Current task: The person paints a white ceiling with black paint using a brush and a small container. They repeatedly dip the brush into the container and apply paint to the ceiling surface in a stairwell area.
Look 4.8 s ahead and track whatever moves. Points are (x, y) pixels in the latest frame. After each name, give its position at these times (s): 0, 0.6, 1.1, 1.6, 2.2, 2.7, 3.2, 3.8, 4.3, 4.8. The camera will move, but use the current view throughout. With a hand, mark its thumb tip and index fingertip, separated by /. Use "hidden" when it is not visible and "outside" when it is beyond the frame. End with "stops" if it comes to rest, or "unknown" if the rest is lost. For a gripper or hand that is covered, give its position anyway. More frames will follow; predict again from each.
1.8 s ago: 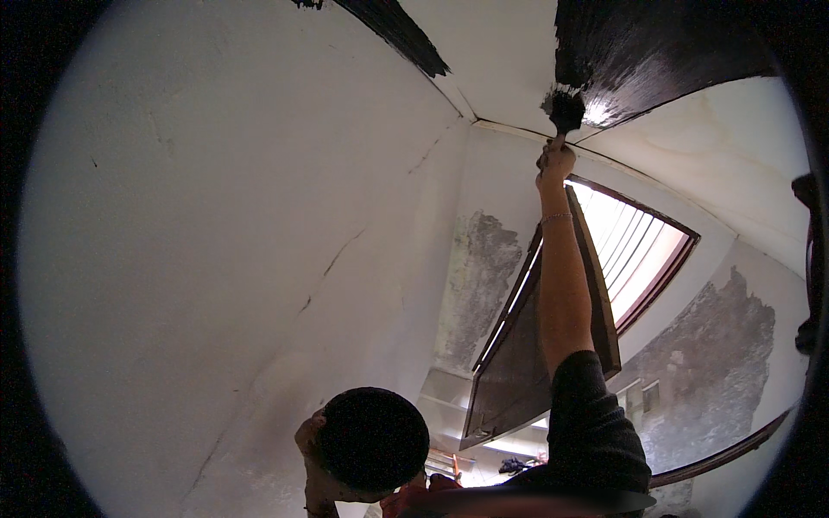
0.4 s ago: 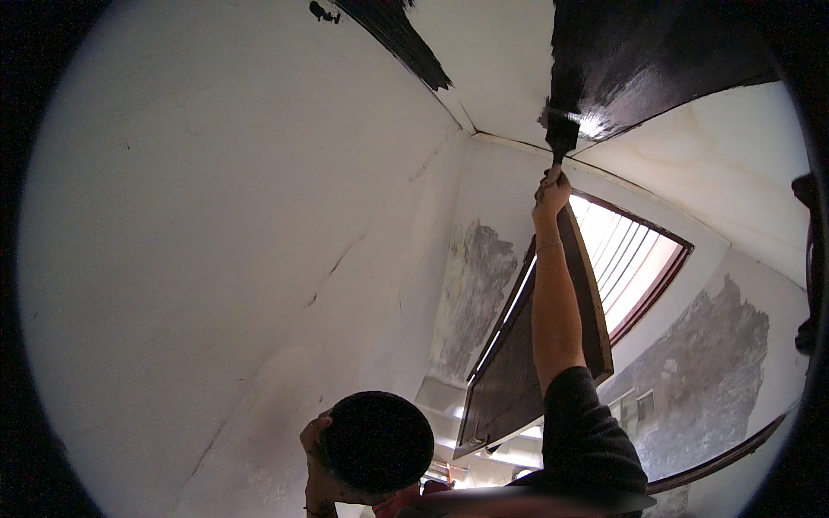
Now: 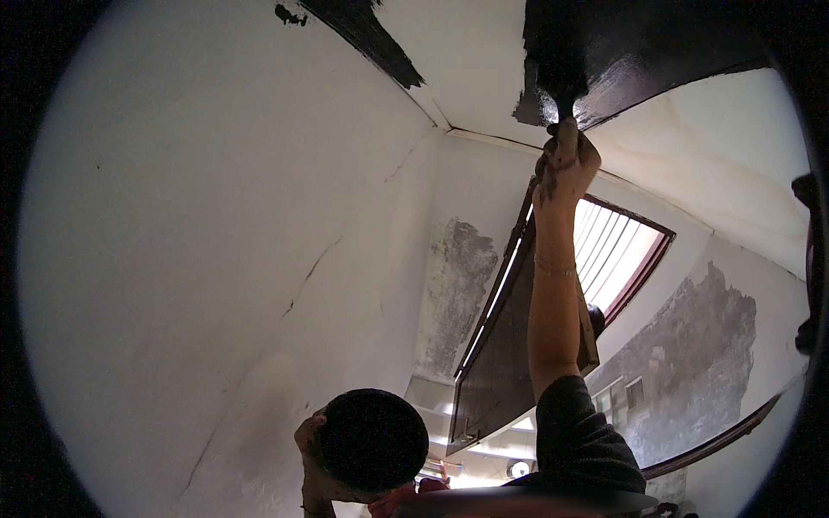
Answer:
paintbrush with red handle tip: (565, 101) (556, 153) (594, 132) (527, 120) (604, 94) (478, 362) (492, 417) (490, 415) (495, 408) (508, 393)
small round paint container: (370, 442) (372, 441) (375, 443) (362, 444) (367, 440) (390, 412) (454, 411) (473, 417) (463, 406) (459, 395)
left hand: (313, 424)/(323, 419) (317, 422)/(327, 417) (319, 426)/(327, 420) (308, 431)/(309, 417) (323, 436)/(300, 402) (411, 450)/(345, 393) (456, 456)/(420, 381) (478, 457)/(450, 388) (470, 448)/(435, 377) (467, 446)/(417, 366)
right hand: (570, 121)/(548, 140) (557, 163)/(544, 176) (586, 166)/(564, 177) (525, 129)/(513, 140) (591, 137)/(557, 152) (514, 385)/(526, 384) (506, 433)/(521, 424) (499, 417)/(499, 404) (511, 415)/(524, 406) (549, 396)/(564, 387)

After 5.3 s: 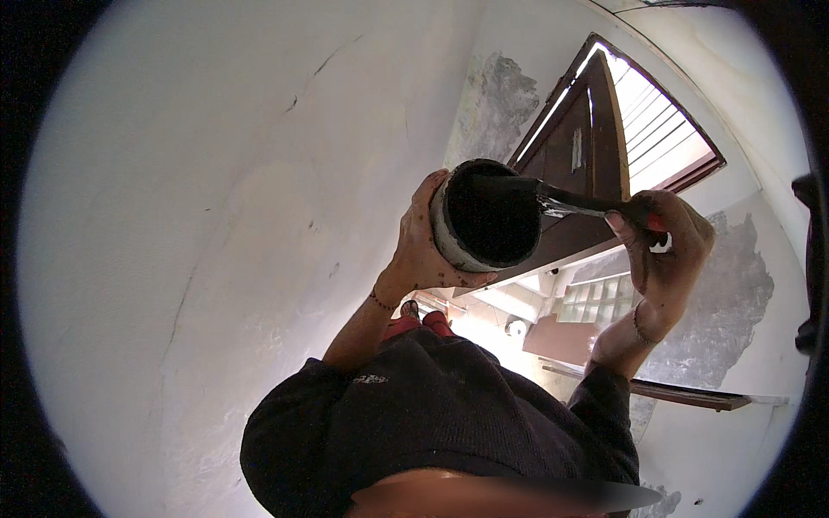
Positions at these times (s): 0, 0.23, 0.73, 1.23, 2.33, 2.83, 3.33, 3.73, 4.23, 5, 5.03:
paintbrush with red handle tip: (565, 202) (562, 204) (524, 208) (570, 187) (581, 197) (590, 191) (602, 186) (602, 188) (601, 190) (585, 188) (584, 187)
small round paint container: (486, 216) (487, 217) (489, 223) (479, 212) (472, 216) (473, 215) (472, 218) stops
left hand: (487, 279)/(439, 170) (489, 281)/(443, 172) (494, 279)/(453, 177) (480, 276)/(432, 167) (473, 278)/(423, 169) (470, 281)/(422, 168) (470, 285)/(425, 170) (471, 285)/(427, 174) (469, 286)/(425, 173) (469, 278)/(425, 176) (469, 277)/(424, 176)
right hand: (606, 213)/(634, 202) (591, 212)/(620, 194) (549, 222)/(563, 193) (629, 201)/(656, 171) (642, 205)/(645, 209) (661, 203)/(660, 208) (669, 202)/(673, 203) (670, 202)/(675, 205) (668, 204)/(676, 205) (650, 196)/(658, 198) (649, 195)/(658, 197)

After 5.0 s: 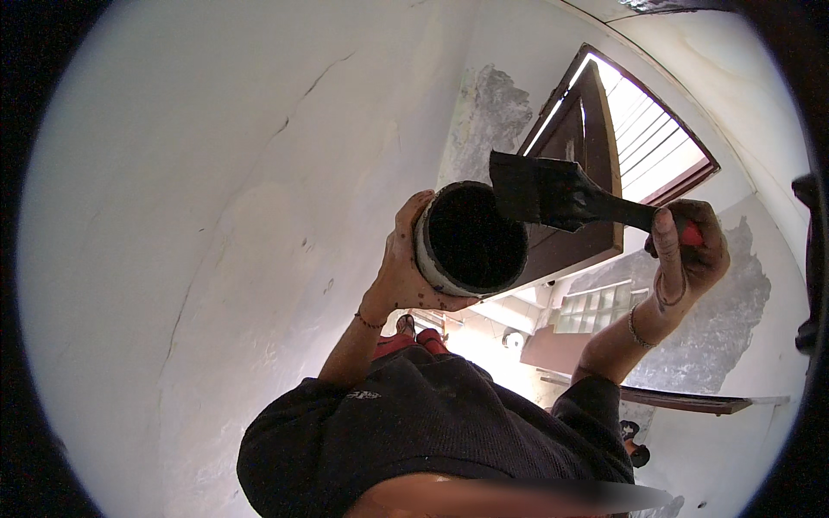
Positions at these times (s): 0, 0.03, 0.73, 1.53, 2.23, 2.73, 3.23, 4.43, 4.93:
paintbrush with red handle tip: (591, 202) (590, 202) (583, 208) (582, 207) (588, 212) (595, 211) (597, 209) (578, 207) (565, 178)
small round paint container: (471, 240) (471, 239) (474, 239) (479, 240) (483, 241) (481, 240) (481, 241) (472, 241) (451, 221)
left hand: (470, 296)/(425, 192) (470, 295)/(424, 192) (469, 308)/(425, 190) (475, 304)/(433, 189) (476, 311)/(436, 191) (476, 304)/(444, 198) (475, 305)/(444, 199) (470, 303)/(438, 204) (453, 283)/(412, 183)
right hand: (657, 208)/(664, 209) (657, 208)/(664, 209) (645, 209)/(656, 212) (642, 206)/(655, 209) (649, 213)/(661, 217) (657, 216)/(666, 217) (658, 213)/(667, 216) (641, 203)/(645, 211) (629, 181)/(624, 193)

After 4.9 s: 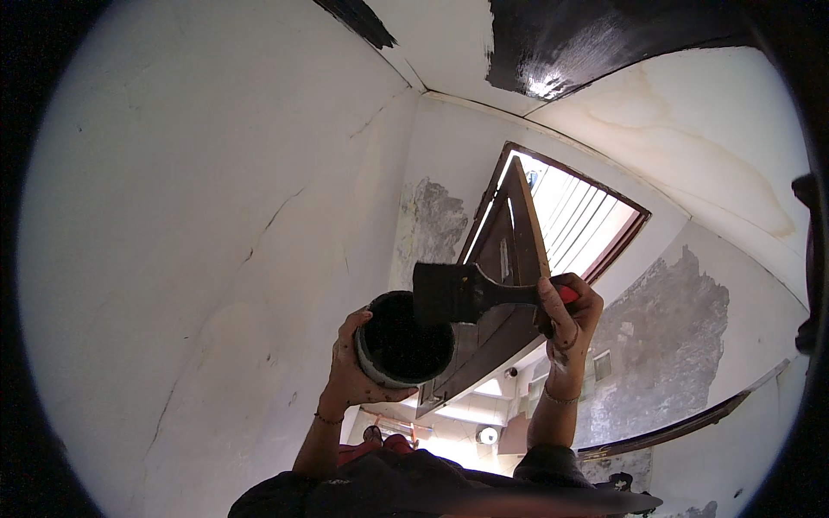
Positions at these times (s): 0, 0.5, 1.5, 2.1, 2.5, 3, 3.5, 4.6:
paintbrush with red handle tip: (487, 294) (473, 313) (481, 335) (479, 346) (483, 314) (492, 205) (484, 127) outside
small round paint container: (403, 341) (404, 341) (421, 351) (421, 356) (397, 347) (355, 351) (319, 382) (334, 371)
left hand: (412, 390)/(368, 314) (414, 396)/(369, 312) (430, 404)/(386, 321) (425, 406)/(387, 327) (408, 401)/(357, 324) (374, 401)/(316, 330) (345, 428)/(274, 353) (323, 393)/(297, 340)
right hand: (539, 283)/(538, 292) (526, 292)/(532, 303) (536, 317)/(538, 317) (522, 324)/(527, 325) (531, 313)/(516, 304) (496, 239)/(488, 234) (481, 134)/(479, 141) (472, 13)/(465, 36)

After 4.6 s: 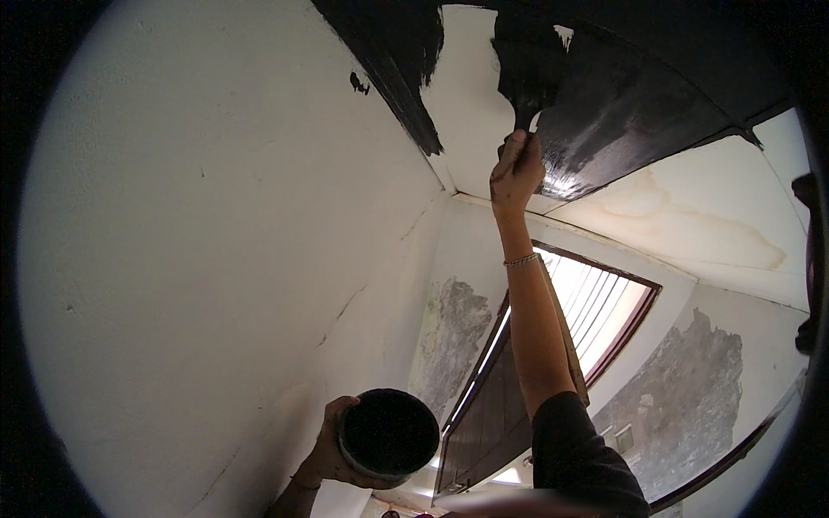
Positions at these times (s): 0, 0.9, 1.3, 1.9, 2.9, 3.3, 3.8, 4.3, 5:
paintbrush with red handle tip: (527, 101) (520, 138) (522, 135) (514, 168) (516, 157) (534, 144) (515, 158) (514, 159) (517, 131)
small round paint container: (389, 434) (392, 439) (394, 440) (392, 445) (395, 455) (393, 458) (388, 457) stops
left hand: (376, 453)/(355, 403) (346, 424)/(352, 406) (356, 428)/(359, 407) (369, 471)/(350, 407) (329, 412)/(335, 416) (335, 422)/(343, 425) (334, 423)/(339, 421) (348, 431)/(356, 414) (344, 421)/(354, 421)
right hand: (517, 132)/(509, 150) (518, 166)/(505, 190) (523, 160)/(509, 186) (510, 186)/(503, 206) (513, 164)/(508, 159) (542, 163)/(521, 177) (512, 182)/(498, 196) (509, 182)/(498, 194) (513, 165)/(500, 182)

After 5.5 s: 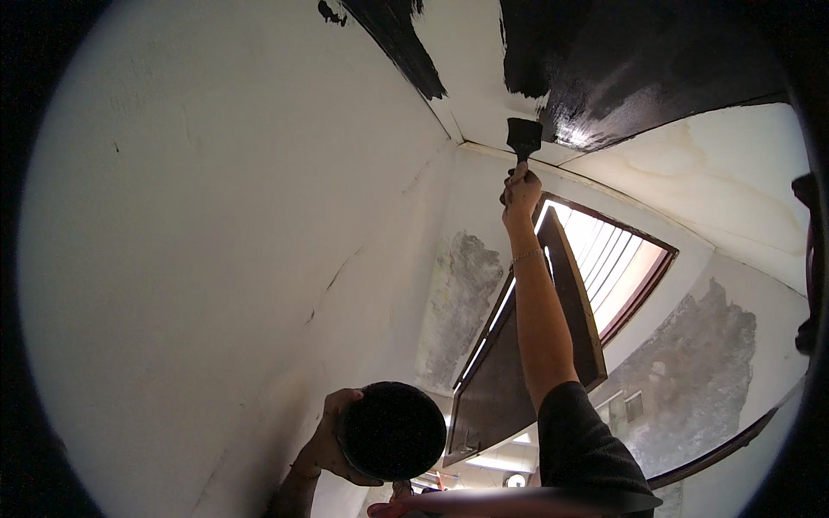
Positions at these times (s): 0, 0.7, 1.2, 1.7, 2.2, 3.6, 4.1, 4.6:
paintbrush with red handle tip: (523, 150) (533, 119) (526, 116) (533, 142) (537, 108) (544, 74) (528, 143) (539, 21)
left hand: (336, 393)/(349, 396) (366, 450)/(345, 396) (336, 407)/(340, 399) (338, 392)/(350, 395) (338, 397)/(355, 391) (343, 395)/(356, 390) (350, 391)/(357, 388) (350, 387)/(358, 383)
right hand: (522, 160)/(510, 173) (530, 125)/(518, 136) (524, 141)/(513, 157) (533, 152)/(522, 164) (531, 140)/(521, 156) (535, 110)/(521, 125) (528, 156)/(512, 172) (544, 68)/(506, 107)

